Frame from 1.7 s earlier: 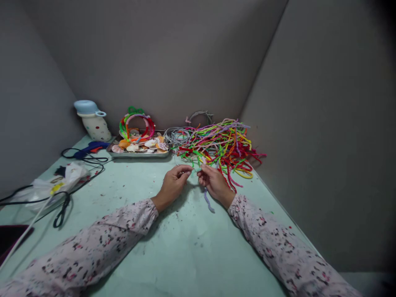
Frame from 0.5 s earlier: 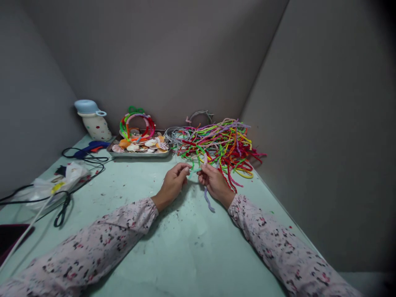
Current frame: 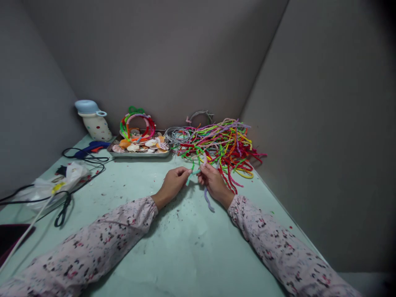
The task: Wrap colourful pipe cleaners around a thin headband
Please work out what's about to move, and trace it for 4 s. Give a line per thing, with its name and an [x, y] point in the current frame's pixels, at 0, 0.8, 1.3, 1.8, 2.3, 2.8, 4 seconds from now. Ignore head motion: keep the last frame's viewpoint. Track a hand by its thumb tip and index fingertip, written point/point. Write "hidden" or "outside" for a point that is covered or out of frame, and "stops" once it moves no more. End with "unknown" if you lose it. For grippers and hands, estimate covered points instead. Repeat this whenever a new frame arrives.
left hand: [192, 171]/[190, 179] [193, 172]/[192, 179] [193, 172]/[192, 178] [194, 173]/[193, 178] [195, 174]/[193, 177] [195, 175]/[193, 177] [191, 170]/[192, 169]

